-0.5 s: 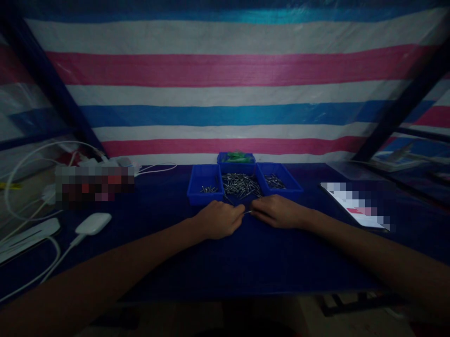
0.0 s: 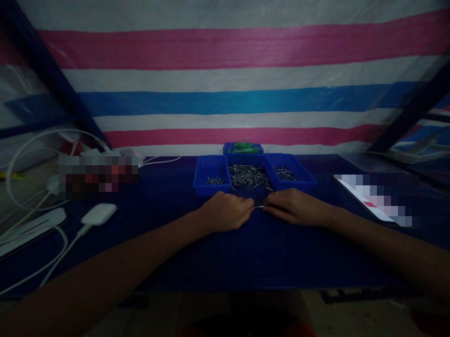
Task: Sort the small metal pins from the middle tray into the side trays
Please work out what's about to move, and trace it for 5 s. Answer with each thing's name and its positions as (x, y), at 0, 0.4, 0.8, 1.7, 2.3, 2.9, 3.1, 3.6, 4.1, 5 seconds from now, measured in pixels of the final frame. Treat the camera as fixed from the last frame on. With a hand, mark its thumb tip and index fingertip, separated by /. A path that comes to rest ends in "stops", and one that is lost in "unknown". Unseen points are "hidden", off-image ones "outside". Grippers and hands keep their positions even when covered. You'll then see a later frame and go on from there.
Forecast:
left hand: (251, 210)/(245, 211) (255, 208)/(255, 205) (255, 208)/(256, 205) (254, 208)/(254, 204) (253, 205)/(247, 207) (253, 206)/(248, 206) (251, 206)/(246, 206) (257, 206)/(254, 203) (257, 210)/(265, 205) (257, 210)/(250, 208)

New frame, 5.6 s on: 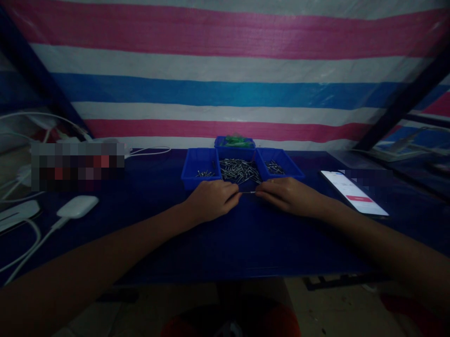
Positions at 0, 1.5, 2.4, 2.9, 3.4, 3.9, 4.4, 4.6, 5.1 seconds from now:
small metal pin: (248, 193) (248, 194) (250, 199) (250, 195) (248, 194) (251, 194) (251, 190) (251, 191) (281, 156)
left hand: (240, 196)/(234, 198) (240, 196)/(234, 199) (239, 201)/(235, 203) (242, 196)/(238, 205) (242, 195)/(240, 200) (239, 196)/(238, 199) (241, 193)/(237, 198) (241, 194)/(237, 199) (240, 202)/(241, 190)
right hand: (259, 197)/(260, 200) (258, 197)/(264, 203) (259, 204)/(259, 205) (257, 197)/(264, 206) (257, 197)/(262, 204) (262, 197)/(261, 197) (259, 196)/(262, 197) (260, 196)/(263, 198) (282, 159)/(286, 163)

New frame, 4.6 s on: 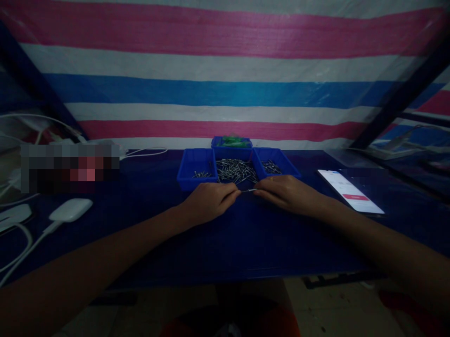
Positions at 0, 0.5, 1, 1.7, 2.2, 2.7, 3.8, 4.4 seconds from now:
small metal pin: (247, 191) (278, 155) hidden hidden hidden hidden hidden hidden
left hand: (238, 194)/(234, 199) (237, 202)/(238, 190) (242, 203)/(239, 186) (240, 201)/(237, 190) (240, 201)/(238, 189) (240, 207)/(240, 203) (241, 205)/(249, 205) (239, 198)/(237, 198)
right hand: (257, 196)/(260, 198) (279, 159)/(283, 162) (257, 193)/(253, 192) (256, 200)/(253, 200) (256, 201)/(253, 201) (257, 201)/(252, 201) (254, 205)/(254, 206) (256, 198)/(254, 199)

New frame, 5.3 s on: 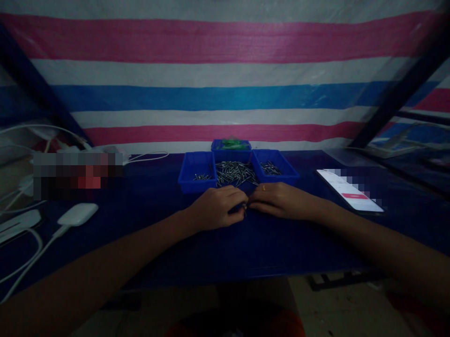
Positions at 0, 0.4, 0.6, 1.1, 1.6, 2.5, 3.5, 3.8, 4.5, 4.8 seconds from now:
small metal pin: (247, 205) (247, 198) (246, 198) (253, 201) (248, 198) (247, 196) (245, 198) stops
left hand: (243, 208)/(246, 206) (240, 203)/(240, 200) (241, 203)/(240, 200) (248, 209)/(251, 205) (245, 202)/(239, 200) (237, 198)/(234, 200) (237, 201)/(231, 203) (235, 202)/(231, 205) stops
right hand: (254, 209)/(251, 207) (255, 205)/(253, 204) (255, 202)/(253, 203) (253, 206)/(256, 210) (253, 203)/(249, 202) (256, 199)/(255, 199) (255, 201)/(257, 204) stops

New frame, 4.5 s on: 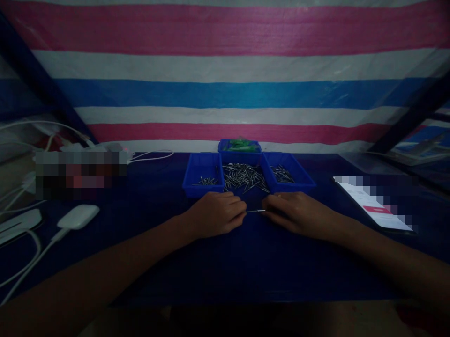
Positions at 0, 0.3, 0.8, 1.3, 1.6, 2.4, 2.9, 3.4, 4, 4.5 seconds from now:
left hand: (244, 215)/(239, 217) (244, 214)/(239, 215) (244, 214)/(238, 216) (244, 213)/(238, 216) (245, 216)/(239, 217) (245, 214)/(239, 215) (244, 210)/(238, 212) (251, 215)/(254, 209) (247, 215)/(246, 211) (245, 212)/(244, 211)
right hand: (268, 214)/(267, 215) (267, 213)/(267, 213) (267, 212)/(266, 211) (265, 213)/(267, 216) (265, 213)/(266, 215) (266, 212)/(265, 213) (267, 213)/(267, 212) (263, 213)/(261, 216) (263, 220)/(258, 215) (265, 212)/(262, 211)

